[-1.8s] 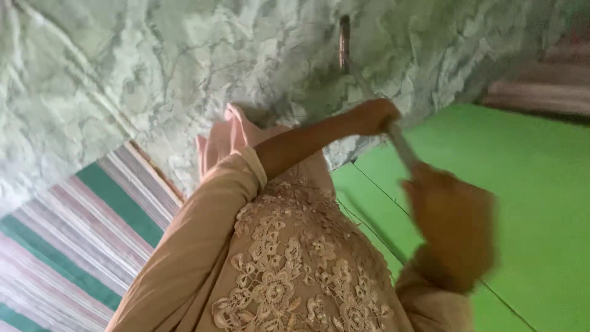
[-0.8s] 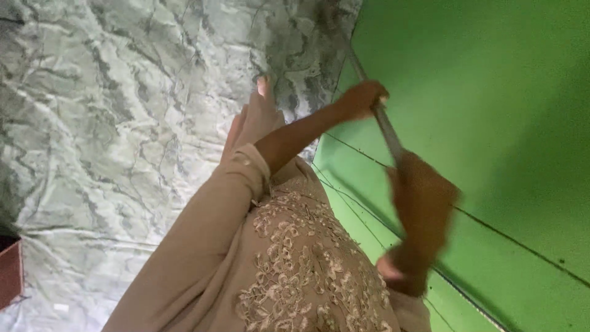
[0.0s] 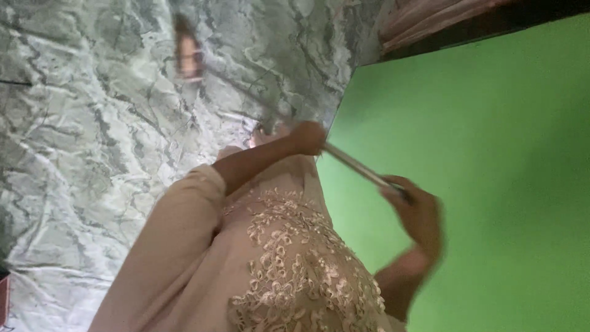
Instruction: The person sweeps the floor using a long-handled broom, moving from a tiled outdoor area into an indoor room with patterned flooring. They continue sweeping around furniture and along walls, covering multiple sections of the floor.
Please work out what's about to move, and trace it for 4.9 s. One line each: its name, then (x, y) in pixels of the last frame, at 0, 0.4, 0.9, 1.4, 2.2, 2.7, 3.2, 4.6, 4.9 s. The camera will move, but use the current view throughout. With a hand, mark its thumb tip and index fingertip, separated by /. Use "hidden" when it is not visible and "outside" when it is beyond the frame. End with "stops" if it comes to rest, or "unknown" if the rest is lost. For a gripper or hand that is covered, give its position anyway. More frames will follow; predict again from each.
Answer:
long-handled broom: (281, 118) (416, 32) (326, 11) outside outside outside outside outside outside
left hand: (321, 148)/(316, 147) (416, 75)/(413, 70) (347, 64)/(344, 61) outside outside outside outside outside outside
right hand: (382, 192)/(385, 180) (421, 93)/(436, 82) (437, 48)/(434, 54) outside outside outside unknown

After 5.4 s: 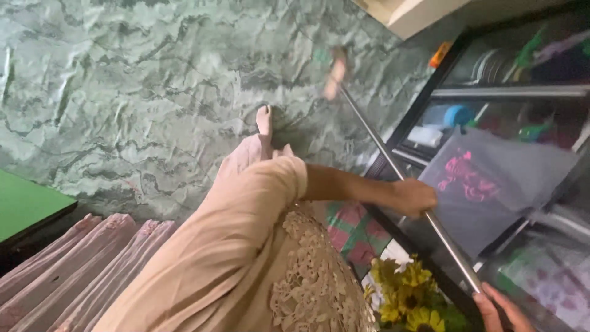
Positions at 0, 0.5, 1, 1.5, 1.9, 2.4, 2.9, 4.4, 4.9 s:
long-handled broom: (395, 166) (283, 89) (327, 2) outside outside outside outside outside outside
left hand: (420, 215)/(418, 208) (315, 123)/(314, 119) (369, 44)/(360, 49) outside/(367, 1) outside outside outside outside outside
right hand: (466, 304)/(475, 279) (327, 132)/(330, 121) (454, 51)/(453, 37) outside outside outside outside unknown

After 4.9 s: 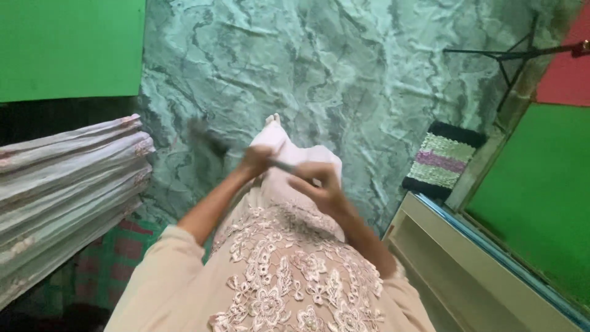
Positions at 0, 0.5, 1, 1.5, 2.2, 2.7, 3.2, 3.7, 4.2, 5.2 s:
long-handled broom: (267, 161) (284, 32) (206, 57) outside outside outside (387, 145) (409, 39) (502, 84) outside
left hand: (275, 160)/(271, 157) (329, 66)/(312, 70) (241, 95)/(246, 89) outside outside outside (385, 192)/(379, 189) (368, 87)/(366, 87) (445, 140)/(446, 135) outside
right hand: (286, 182)/(309, 194) (253, 156)/(287, 164) (261, 51)/(285, 63) outside outside outside unknown

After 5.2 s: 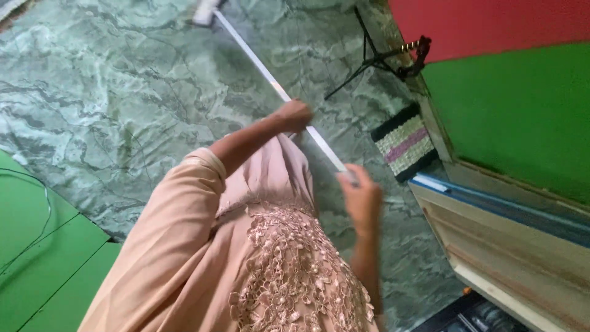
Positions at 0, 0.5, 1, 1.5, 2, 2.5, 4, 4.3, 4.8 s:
long-handled broom: (284, 96) (356, 61) (292, 26) outside outside outside outside outside outside
left hand: (303, 125)/(302, 122) (384, 88)/(381, 86) (318, 72)/(320, 69) (365, 19)/(364, 19) (314, 34)/(314, 30) outside outside outside outside
right hand: (341, 176)/(347, 167) (426, 95)/(428, 86) (380, 51)/(373, 51) (441, 17)/(435, 15) outside outside unknown

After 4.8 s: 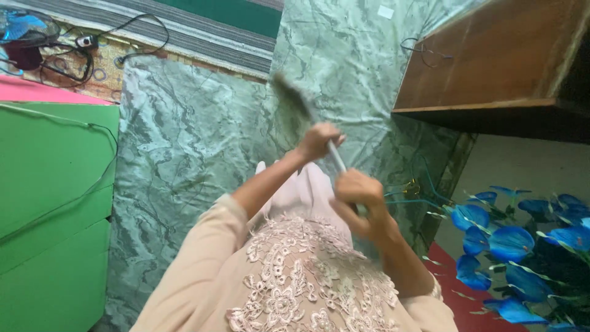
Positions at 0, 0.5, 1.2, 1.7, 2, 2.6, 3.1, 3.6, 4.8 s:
long-handled broom: (327, 141) (324, 95) (353, 68) outside (489, 50) outside outside outside outside
left hand: (340, 139)/(333, 140) (345, 107)/(332, 108) (357, 89)/(353, 86) (397, 61)/(402, 57) (438, 116)/(436, 115) (370, 13)/(379, 16) (474, 14)/(474, 15) outside outside
right hand: (325, 196)/(348, 213) (365, 171)/(377, 187) (374, 46)/(400, 77) (448, 74)/(463, 98) outside outside outside outside outside

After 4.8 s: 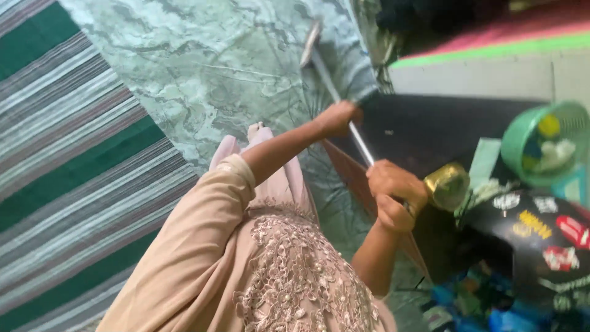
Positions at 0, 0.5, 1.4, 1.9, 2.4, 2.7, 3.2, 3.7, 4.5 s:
long-handled broom: (339, 103) (255, 50) (220, 31) outside outside outside outside outside outside
left hand: (353, 128)/(356, 123) (297, 81)/(296, 77) (257, 37)/(254, 42) outside outside outside outside outside outside
right hand: (376, 198)/(375, 201) (337, 139)/(334, 153) (219, 43)/(267, 44) outside outside outside outside outside outside

